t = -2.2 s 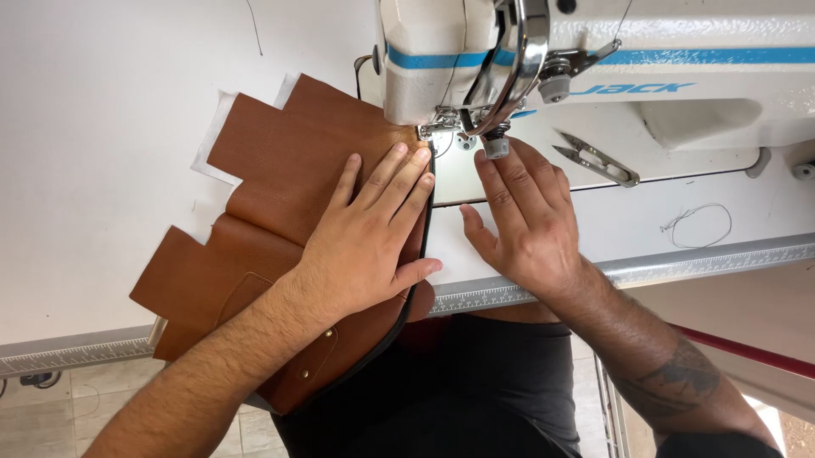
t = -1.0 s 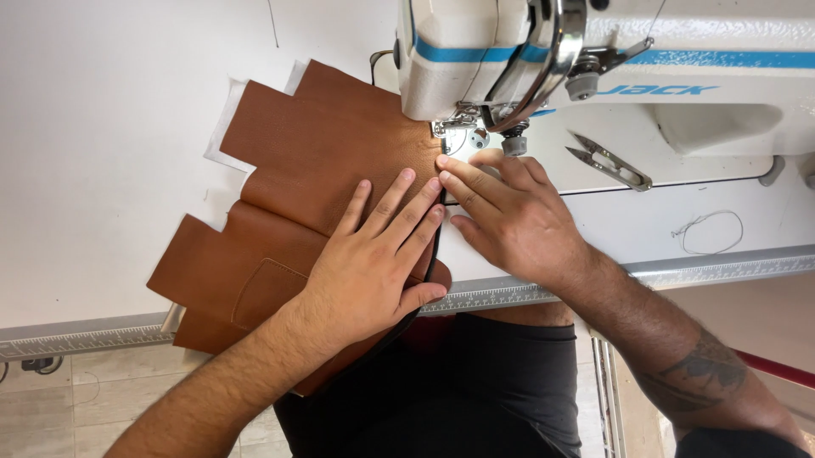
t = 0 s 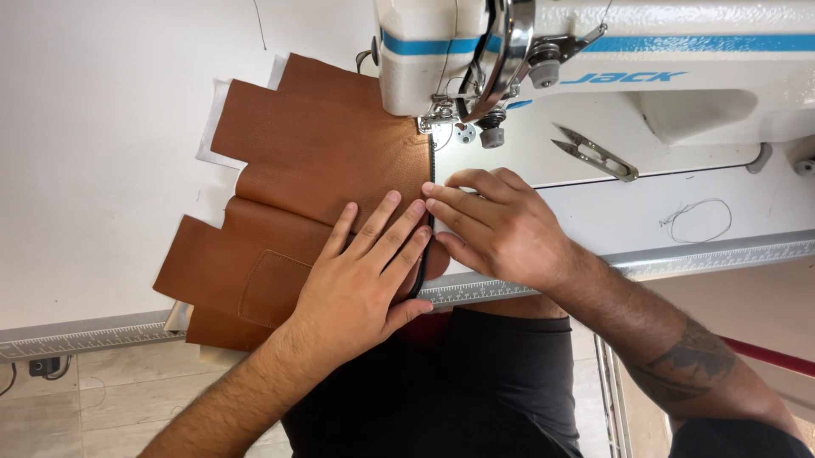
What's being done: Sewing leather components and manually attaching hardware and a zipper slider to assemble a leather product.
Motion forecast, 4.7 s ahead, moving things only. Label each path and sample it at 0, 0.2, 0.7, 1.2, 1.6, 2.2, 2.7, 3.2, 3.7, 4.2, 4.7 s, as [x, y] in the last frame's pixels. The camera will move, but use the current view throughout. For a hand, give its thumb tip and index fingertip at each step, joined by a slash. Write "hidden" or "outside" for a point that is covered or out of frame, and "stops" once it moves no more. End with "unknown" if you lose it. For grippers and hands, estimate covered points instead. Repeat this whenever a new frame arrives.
brown leather panel with black zipper edge: [313, 220] [312, 218] [312, 203] [313, 191] [318, 190] [316, 172] [315, 155] [316, 153] [307, 160] [310, 165] [317, 160]
left hand: [434, 304]/[425, 227] [436, 303]/[426, 224] [441, 284]/[427, 201] [440, 273]/[427, 190] [432, 287]/[421, 226] [431, 270]/[420, 206] [435, 253]/[420, 179] [187, 228]/[178, 207] [275, 340]/[265, 318] [258, 336]/[249, 306] [250, 310]/[243, 287]
right hand: [434, 231]/[428, 200] [432, 228]/[428, 195] [428, 213]/[426, 178] [426, 218]/[425, 166] [439, 245]/[433, 213] [430, 236]/[423, 188] [429, 220]/[425, 165] [441, 228]/[439, 207] [386, 276]/[384, 271] [398, 286]/[397, 283] [405, 295]/[397, 281]

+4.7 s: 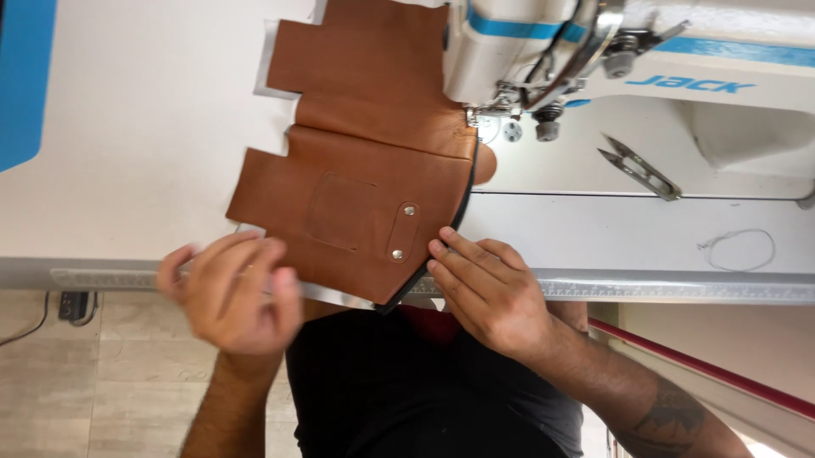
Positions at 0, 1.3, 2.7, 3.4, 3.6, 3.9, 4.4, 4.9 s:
brown leather panel with black zipper edge: [369, 140] [371, 134] [370, 121] [370, 114] [370, 112] [370, 112] [371, 108] [372, 104]
left hand: [288, 273]/[282, 252] [488, 259]/[462, 184] [494, 262]/[463, 174] [487, 253]/[462, 166] [490, 250]/[460, 166] [490, 247]/[465, 159] stops
right hand: [434, 280]/[429, 266] [468, 198]/[469, 166] [476, 192]/[472, 156] [476, 190]/[472, 149] [474, 188]/[470, 149] [471, 191]/[472, 157] [470, 191]/[472, 154] [478, 189]/[478, 164]

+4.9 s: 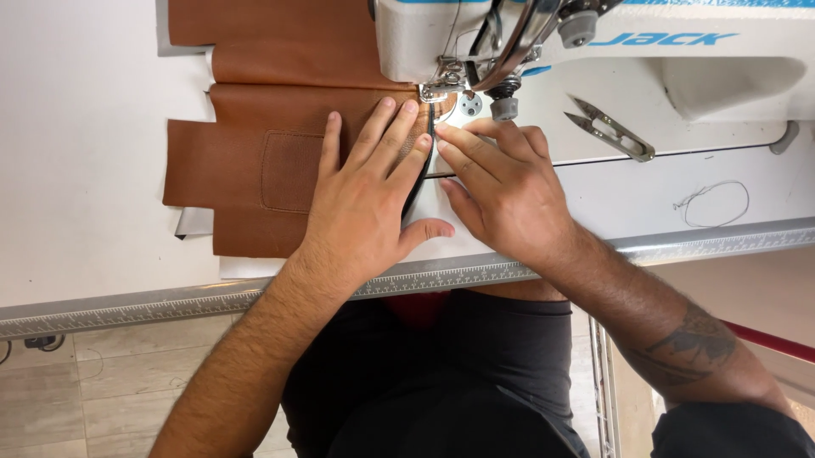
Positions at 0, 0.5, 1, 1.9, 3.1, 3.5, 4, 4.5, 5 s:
left hand: [460, 229]/[424, 136] [454, 233]/[424, 136] [456, 231]/[422, 131] [455, 236]/[423, 135] [458, 232]/[424, 136] [459, 228]/[423, 134] [459, 227]/[423, 130] [459, 225]/[424, 125] [468, 259]/[422, 143]
right hand: [443, 174]/[440, 146] [445, 173]/[429, 138] [477, 166]/[486, 124] [466, 163]/[481, 114] [482, 167]/[499, 127] [482, 166]/[495, 131] [481, 165]/[495, 129] [479, 166]/[492, 130] [454, 180]/[458, 153]

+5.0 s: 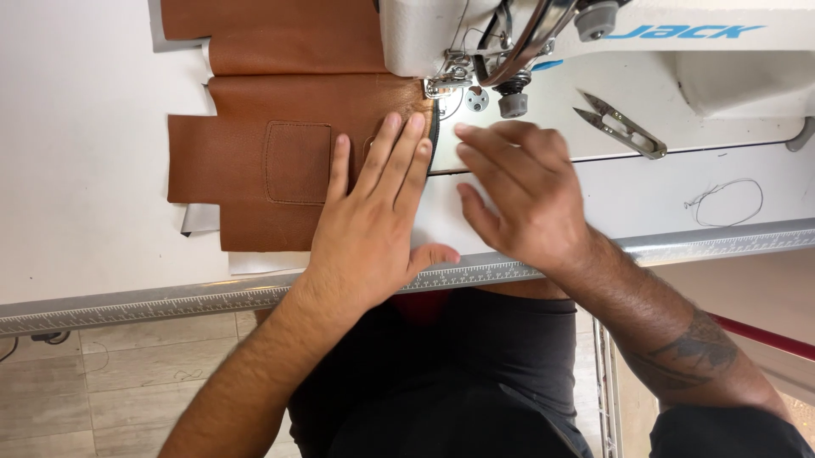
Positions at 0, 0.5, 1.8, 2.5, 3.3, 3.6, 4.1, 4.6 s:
brown leather panel with black zipper edge: [313, 78] [315, 77] [308, 72] [306, 64] [296, 70] [298, 71] [301, 71] [295, 53]
left hand: [472, 259]/[425, 140] [468, 292]/[424, 184] [474, 288]/[429, 196] [489, 291]/[435, 199] [405, 294]/[372, 234] [401, 298]/[370, 237] [397, 292]/[369, 242] [405, 280]/[364, 218]
right hand: [458, 178]/[462, 151] [438, 181]/[432, 141] [433, 187]/[428, 153] [452, 161]/[435, 133] [449, 190]/[436, 186] [443, 193]/[443, 188] [436, 207]/[432, 184] [431, 193]/[432, 159]

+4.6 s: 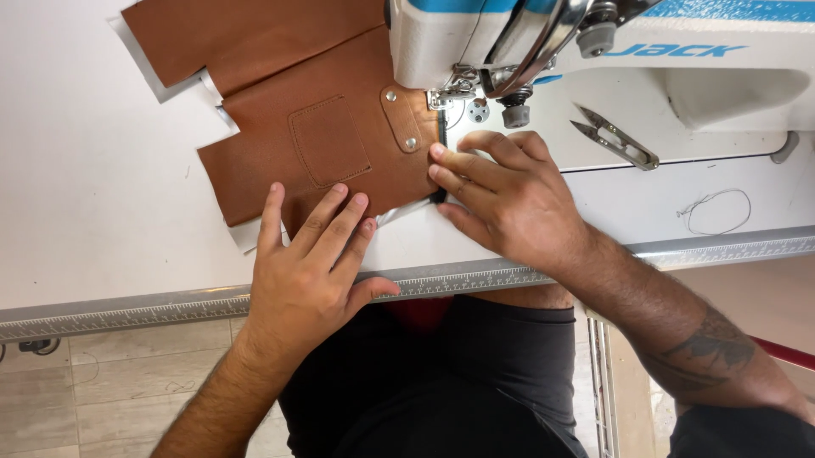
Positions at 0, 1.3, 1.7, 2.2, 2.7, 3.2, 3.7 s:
brown leather panel with black zipper edge: [306, 66] [310, 56] [305, 57] [307, 42] [304, 20] [301, 9] [300, 1]
left hand: [409, 286]/[369, 225] [405, 286]/[361, 234] [457, 272]/[430, 179] [450, 258]/[432, 169] [448, 243]/[428, 159] [442, 222]/[422, 146] [440, 216]/[421, 143]
right hand: [434, 201]/[435, 168] [447, 200]/[439, 176] [448, 214]/[438, 178] [444, 207]/[437, 170] [442, 204]/[433, 155] [448, 205]/[441, 155] [444, 200]/[441, 151]

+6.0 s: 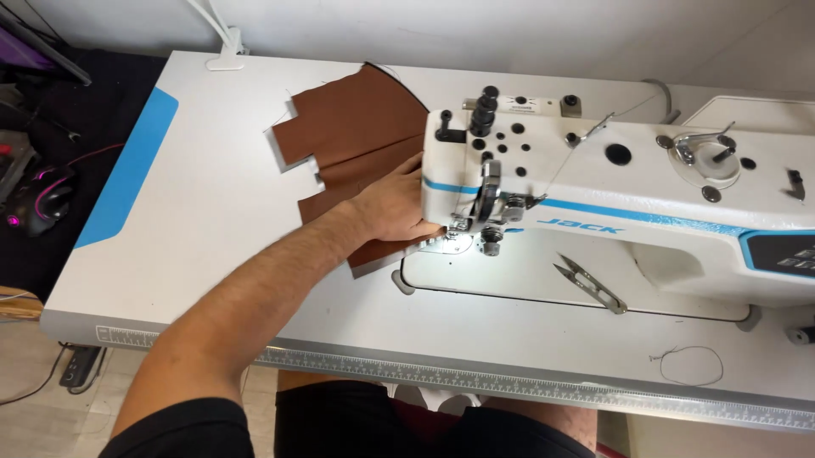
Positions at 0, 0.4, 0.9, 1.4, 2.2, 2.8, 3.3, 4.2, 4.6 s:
brown leather panel with black zipper edge: [377, 154] [334, 179] [283, 207] [230, 232] [276, 268] [278, 259] [277, 287] [291, 314] [295, 313]
metal thread snips: [591, 285] [591, 285] [591, 285] [591, 285] [549, 305] [424, 307] [475, 307] stops
left hand: [451, 227]/[455, 200] [428, 231]/[431, 197] [384, 242]/[393, 206] [348, 255]/[351, 221] [411, 279]/[410, 282] [409, 273]/[409, 273] [375, 325]/[356, 318] [420, 294]/[420, 250] [418, 292]/[426, 263]

